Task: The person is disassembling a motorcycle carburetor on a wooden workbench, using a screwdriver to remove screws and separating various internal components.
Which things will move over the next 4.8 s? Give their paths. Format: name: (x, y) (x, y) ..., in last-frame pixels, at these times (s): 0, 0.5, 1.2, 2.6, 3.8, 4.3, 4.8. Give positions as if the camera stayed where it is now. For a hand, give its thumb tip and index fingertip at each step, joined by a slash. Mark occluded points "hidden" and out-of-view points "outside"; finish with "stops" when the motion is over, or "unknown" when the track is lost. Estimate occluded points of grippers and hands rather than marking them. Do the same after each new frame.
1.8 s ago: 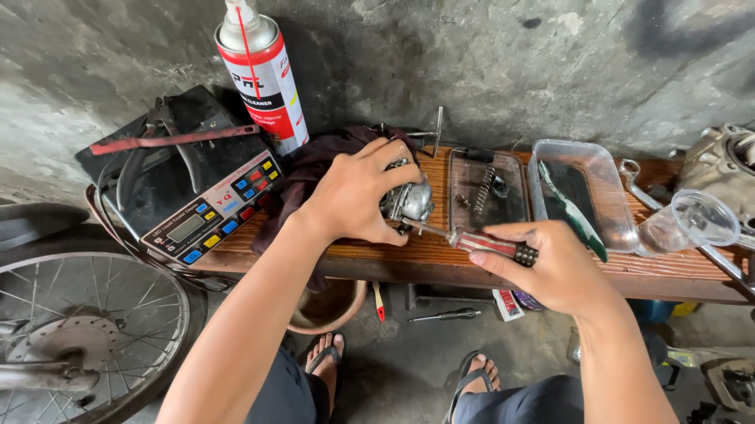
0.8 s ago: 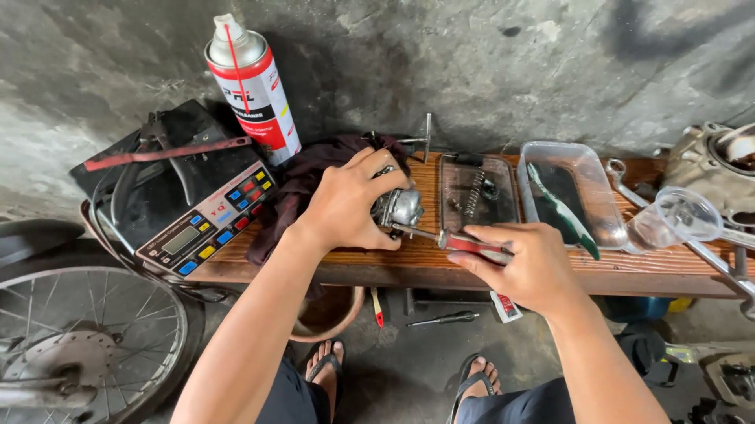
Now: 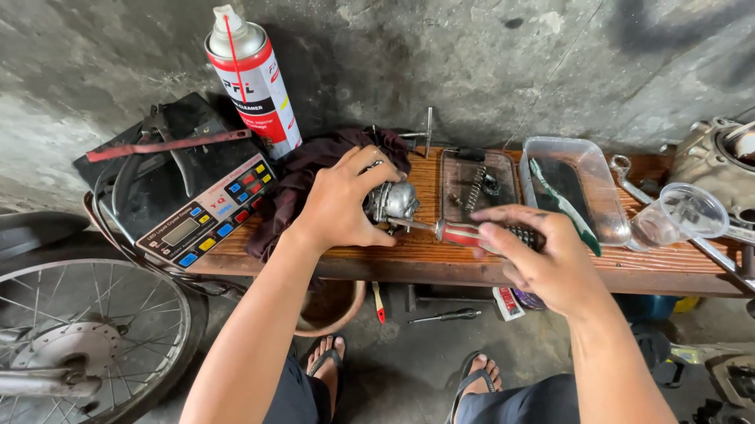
screwdriver with stars-and-stripes handle: (462, 234) (461, 242) (458, 247) (461, 246) (460, 251) stops
right hand: (483, 228)/(475, 223) (473, 244)/(476, 259) (464, 256)/(474, 274) (470, 256)/(467, 241) (452, 261)/(480, 291) (460, 268)/(460, 240) (465, 255)/(463, 272)

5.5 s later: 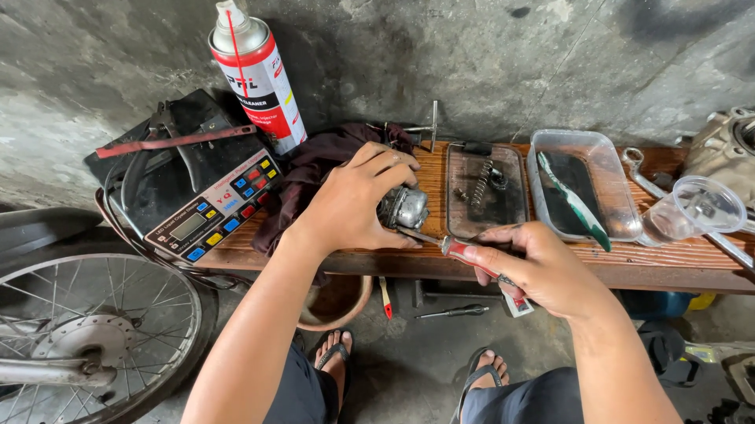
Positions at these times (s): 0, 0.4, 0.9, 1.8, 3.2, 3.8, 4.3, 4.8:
left hand: (412, 242)/(409, 190) (410, 247)/(408, 190) (399, 241)/(406, 185) (404, 233)/(410, 175) (398, 233)/(416, 176) stops
right hand: (470, 252)/(474, 267) (469, 253)/(472, 268) (471, 245)/(471, 257) (462, 244)/(463, 266) (462, 253)/(467, 230) (463, 245)/(471, 266) (460, 252)/(456, 226) (460, 243)/(459, 257)

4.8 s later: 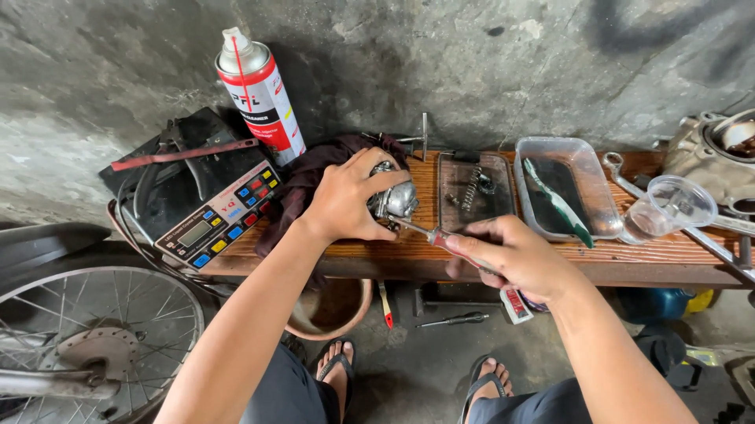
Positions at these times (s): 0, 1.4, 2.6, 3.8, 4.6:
screwdriver with stars-and-stripes handle: (452, 244) (453, 237) (454, 231) (457, 230) (460, 226)
right hand: (447, 242)/(447, 255) (452, 250)/(449, 225) (466, 229)/(464, 242) (476, 219)/(464, 214) (475, 214)/(468, 203)

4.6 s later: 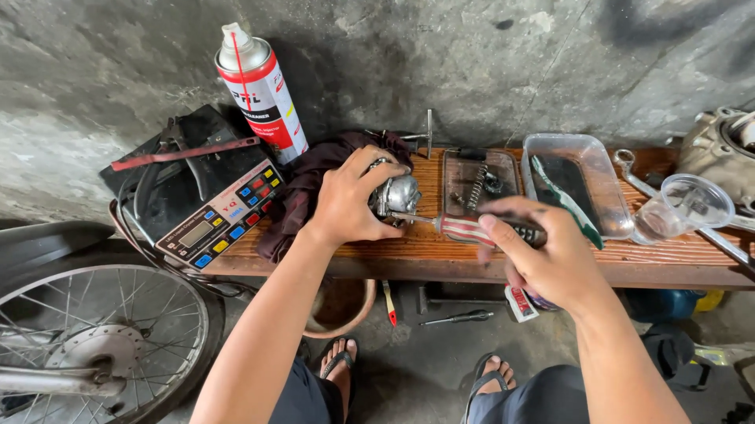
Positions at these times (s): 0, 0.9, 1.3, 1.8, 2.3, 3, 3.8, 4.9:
screwdriver with stars-and-stripes handle: (466, 228) (468, 229) (468, 222) (466, 229) (468, 219) (471, 217) (479, 207) (425, 187)
left hand: (402, 231)/(401, 175) (404, 225)/(399, 175) (404, 226)/(400, 173) (402, 229)/(402, 173) (400, 225)/(402, 172) (400, 225)/(402, 171) (403, 216)/(398, 165) (408, 209)/(389, 162)
right hand: (482, 216)/(475, 205) (468, 241)/(485, 221) (493, 220)/(502, 196) (485, 251)/(490, 230) (496, 232)/(495, 211) (492, 228)/(500, 186) (512, 197)/(518, 194) (413, 188)/(408, 174)

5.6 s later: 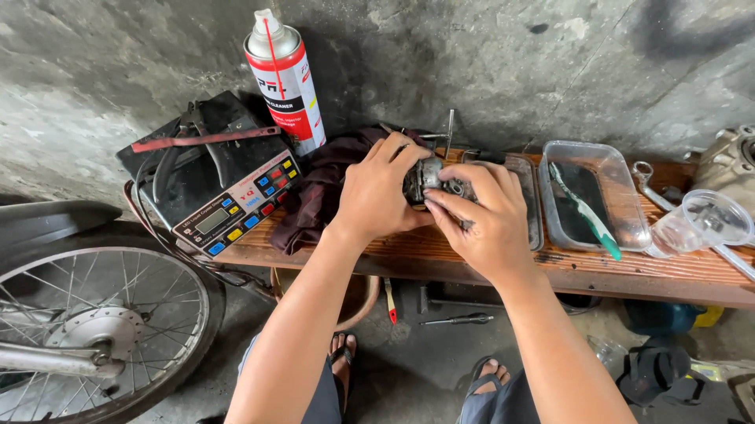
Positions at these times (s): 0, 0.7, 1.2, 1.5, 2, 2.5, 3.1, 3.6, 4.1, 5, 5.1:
silver metal carburetor: (425, 181) (428, 181) (402, 172) stops
screwdriver with stars-and-stripes handle: (460, 194) (461, 209) (447, 184) (488, 146) (495, 159) (492, 159) (489, 154) (491, 154) (494, 163) stops
left hand: (438, 215)/(426, 158) (432, 219)/(428, 160) (420, 201)/(407, 151) stops
right hand: (430, 196)/(427, 193) (435, 195)/(437, 194) (441, 199)/(454, 172) (534, 131)/(531, 131) (558, 143)/(527, 135) (551, 145)/(523, 138) (546, 134)/(530, 123) (550, 143)/(545, 115) (554, 147)/(549, 138) (550, 147)/(543, 140) (547, 147)/(541, 139)

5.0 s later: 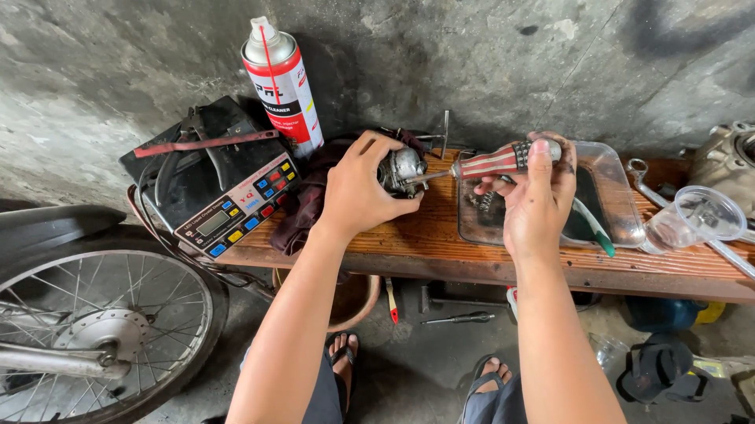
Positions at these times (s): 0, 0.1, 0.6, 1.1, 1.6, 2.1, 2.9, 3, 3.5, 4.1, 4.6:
left hand: (420, 200)/(403, 151) (420, 200)/(403, 152) (419, 201)/(402, 152) (420, 200)/(403, 152) (416, 202)/(400, 152) (418, 200)/(403, 153) (418, 201)/(404, 152) (417, 202)/(403, 153) (416, 199)/(401, 154) (405, 191)/(400, 155) (405, 192)/(397, 154)
right hand: (542, 147)/(535, 141) (539, 147)/(533, 140) (545, 146)/(536, 138) (537, 143)/(533, 137) (526, 157)/(531, 116) (549, 136)/(552, 126) (534, 143)/(551, 116) (521, 140)/(546, 122) (513, 145)/(549, 114) (517, 133)/(546, 118) (516, 130)/(540, 114)

